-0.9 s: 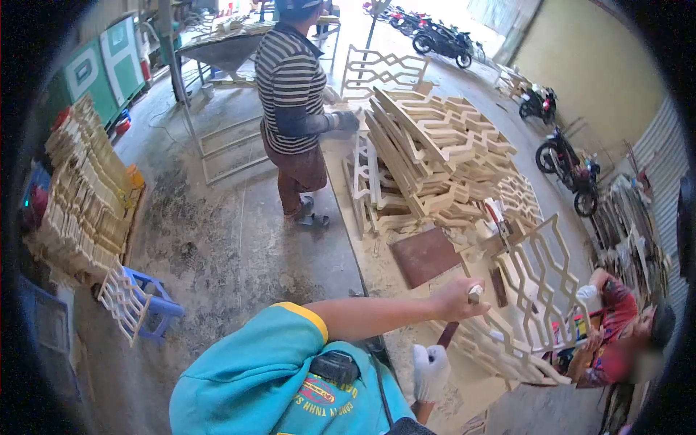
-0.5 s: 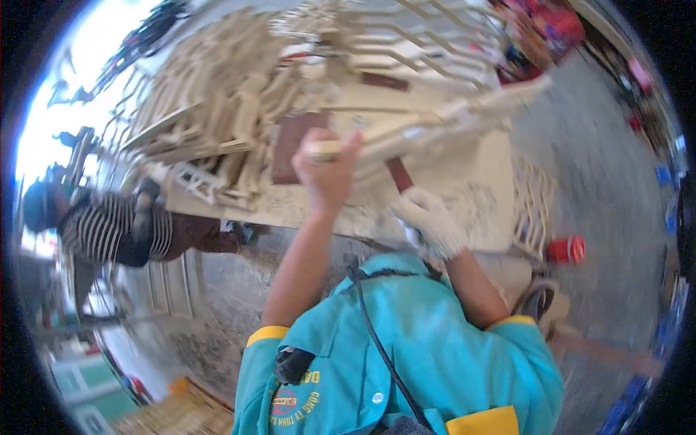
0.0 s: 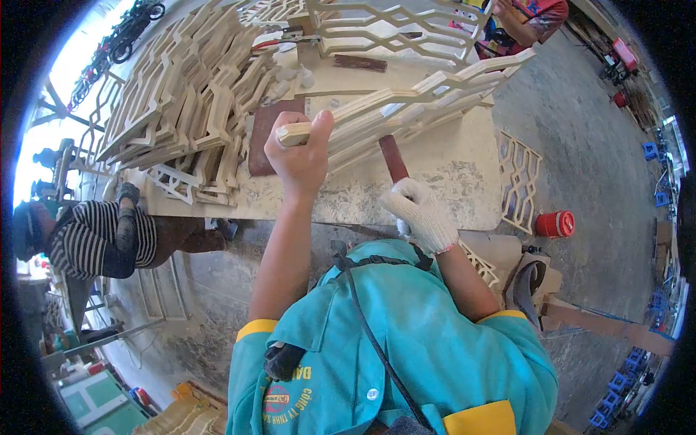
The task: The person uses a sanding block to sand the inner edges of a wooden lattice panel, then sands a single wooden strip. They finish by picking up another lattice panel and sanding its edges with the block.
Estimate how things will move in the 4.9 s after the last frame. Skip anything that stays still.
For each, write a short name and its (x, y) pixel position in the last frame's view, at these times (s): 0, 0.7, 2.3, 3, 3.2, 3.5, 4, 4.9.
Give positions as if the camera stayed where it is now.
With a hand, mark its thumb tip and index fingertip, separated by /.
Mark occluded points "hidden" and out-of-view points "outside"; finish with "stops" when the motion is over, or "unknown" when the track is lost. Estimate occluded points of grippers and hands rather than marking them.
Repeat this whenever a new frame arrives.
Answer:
reddish-brown sanding stick: (395, 163) (396, 136) (369, 154) (359, 165) (382, 141) (374, 151) (382, 140) (380, 145)
wooden lattice panel: (411, 112) (407, 112) (377, 141) (379, 139) (382, 135) (384, 138) (400, 108) (404, 110)
left hand: (326, 113)/(313, 128) (325, 112)/(310, 127) (314, 109)/(299, 116) (311, 110)/(297, 111) (316, 110)/(296, 108) (311, 110)/(295, 109) (325, 111)/(310, 122) (326, 112)/(311, 126)
right hand: (387, 199)/(395, 204) (396, 172)/(404, 183) (397, 175)/(409, 198) (375, 225)/(388, 227) (395, 206)/(399, 203) (398, 179)/(398, 185) (390, 186)/(400, 194) (396, 177)/(396, 195)

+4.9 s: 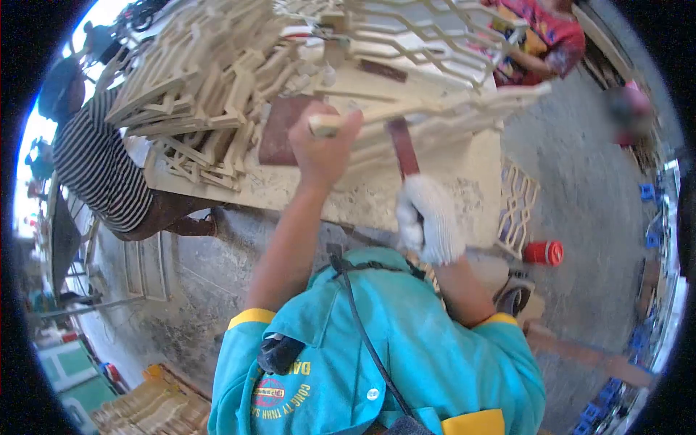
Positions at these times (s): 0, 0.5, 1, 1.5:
reddish-brown sanding stick: (405, 151) (397, 159) (397, 170) (399, 169)
right hand: (416, 183)/(413, 201) (415, 184)/(412, 200) (407, 183)/(390, 179) (413, 183)/(390, 159)

